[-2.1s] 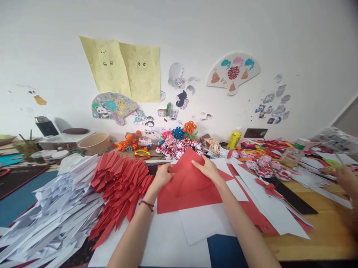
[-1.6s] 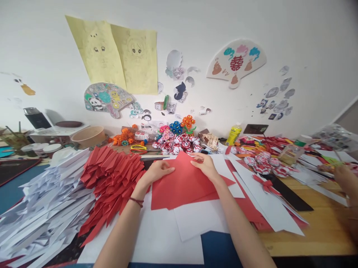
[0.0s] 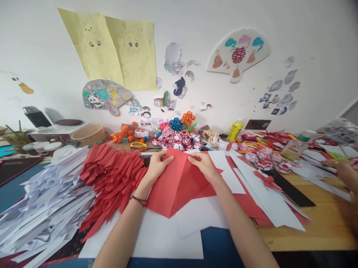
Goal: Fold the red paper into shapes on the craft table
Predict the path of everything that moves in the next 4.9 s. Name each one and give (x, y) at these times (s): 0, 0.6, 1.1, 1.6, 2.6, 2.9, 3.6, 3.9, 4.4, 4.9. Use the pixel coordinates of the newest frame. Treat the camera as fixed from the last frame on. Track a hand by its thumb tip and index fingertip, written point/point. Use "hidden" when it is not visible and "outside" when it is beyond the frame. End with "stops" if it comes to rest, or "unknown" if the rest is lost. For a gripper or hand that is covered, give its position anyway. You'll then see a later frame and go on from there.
red paper sheet with diagonal crease: (181, 181) (183, 193) (185, 199) (186, 201) (189, 200) (196, 191) (196, 187) stops
left hand: (176, 157)/(174, 157) (178, 161)/(181, 156) (183, 165)/(181, 164) (182, 163)/(180, 165) (182, 163)/(181, 165) (176, 164)/(174, 164) (171, 166)/(170, 169) (173, 167)/(169, 172) (175, 179)/(167, 190) (171, 196)/(166, 205)
right hand: (189, 157)/(187, 160) (186, 164)/(185, 166) (184, 164)/(182, 168) (183, 164)/(185, 170) (185, 163)/(185, 168) (190, 160)/(189, 165) (190, 163)/(193, 166) (191, 163)/(193, 165) (192, 162)/(193, 165) (194, 165)/(193, 166)

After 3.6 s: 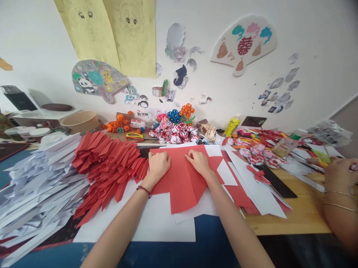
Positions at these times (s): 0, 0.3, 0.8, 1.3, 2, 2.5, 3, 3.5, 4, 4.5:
narrow red paper strip: (180, 185) (179, 184) (180, 185) (178, 186) (179, 187) (178, 190) (175, 203) (234, 186) (248, 183) (246, 183)
left hand: (168, 157)/(166, 161) (170, 158)/(165, 164) (171, 170)/(163, 181) (166, 186)/(162, 194) (167, 192)/(163, 201) (169, 201)/(162, 211) (166, 211)/(159, 226) (206, 222)/(202, 203) (188, 225)/(195, 209) (164, 212)/(176, 197)
right hand: (187, 155)/(189, 158) (187, 155)/(189, 158) (188, 155)/(189, 158) (190, 157)/(189, 158) (192, 191)/(191, 175) (191, 193)/(191, 175) (195, 196)/(187, 181) (242, 194)/(234, 187) (263, 183)/(260, 174) (258, 187)/(255, 176)

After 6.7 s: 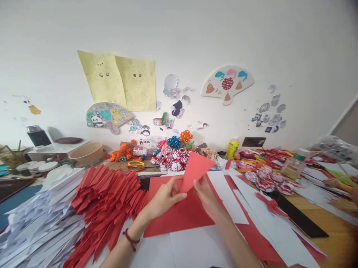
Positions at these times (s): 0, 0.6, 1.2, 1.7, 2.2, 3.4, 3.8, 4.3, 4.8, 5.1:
red paper sheet with diagonal crease: (196, 168) (203, 171) (204, 173) (195, 175) (181, 181) (195, 208) (195, 211) (188, 214) stops
left hand: (186, 193)/(185, 179) (190, 204)/(191, 185) (179, 189)/(182, 182) (169, 183)/(170, 177) (162, 184)/(164, 173) (166, 226)/(157, 201) (179, 230)/(187, 213) (182, 238)/(193, 223) stops
right hand: (194, 180)/(192, 171) (191, 196)/(186, 184) (191, 192)/(188, 184) (187, 202)/(182, 202) (198, 193)/(209, 169) (217, 214)/(225, 226) (211, 210)/(220, 221) (213, 235)/(207, 216) (210, 233)/(205, 211) (210, 233)/(205, 210)

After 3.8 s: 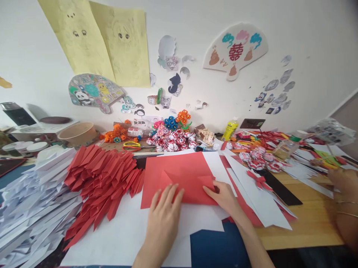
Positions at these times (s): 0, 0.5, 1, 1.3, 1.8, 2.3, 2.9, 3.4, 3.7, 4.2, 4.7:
red paper sheet with diagonal crease: (189, 187) (183, 189) (182, 188) (183, 189) (182, 190) (183, 190) stops
left hand: (173, 203)/(182, 189) (176, 210)/(187, 197) (175, 211)/(187, 195) (178, 210)/(187, 195) (181, 205)/(184, 190) (181, 205)/(182, 189) (180, 205)/(182, 188) (181, 206)/(182, 189) (181, 206)/(182, 189) (183, 206)/(181, 190) (184, 193)/(178, 184)
right hand: (204, 186)/(212, 194) (205, 206)/(200, 192) (202, 205)/(198, 187) (202, 205)/(198, 186) (201, 205)/(198, 187) (202, 205)/(198, 188) (202, 204)/(198, 189) (202, 206)/(198, 190) (201, 207)/(197, 190) (198, 206)/(192, 192) (197, 195)/(195, 188)

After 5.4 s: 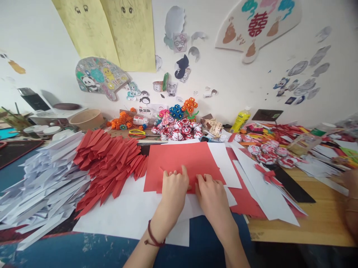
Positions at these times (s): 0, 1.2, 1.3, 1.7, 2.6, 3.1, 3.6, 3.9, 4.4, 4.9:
left hand: (186, 181)/(183, 170) (179, 182)/(175, 175) (180, 180)/(175, 177) (178, 186)/(181, 176) (179, 208)/(183, 192) (154, 214)/(162, 197) (149, 214)/(157, 200) (177, 184)/(183, 173) stops
right hand: (202, 183)/(199, 181) (192, 184)/(198, 180) (191, 183)/(198, 182) (191, 181)/(190, 170) (191, 181)/(187, 169) (191, 181)/(187, 170) (191, 182)/(188, 170) (192, 182)/(188, 171) (189, 182)/(188, 184) (189, 189)/(193, 196)

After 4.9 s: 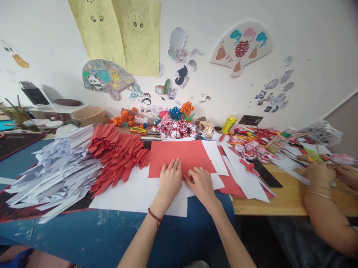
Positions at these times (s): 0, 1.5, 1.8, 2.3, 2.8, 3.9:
red paper sheet with diagonal crease: (183, 168) (185, 168) (184, 161) (179, 142) (180, 148) (179, 162)
left hand: (178, 172)/(182, 161) (190, 179)/(188, 169) (183, 172)/(184, 174) (172, 134)/(173, 138) (174, 141)/(175, 144) (178, 154)/(179, 156)
right hand: (187, 175)/(191, 180) (215, 179)/(218, 188) (218, 172)/(216, 174) (198, 132)/(188, 131) (190, 141)/(180, 142) (181, 154)/(181, 157)

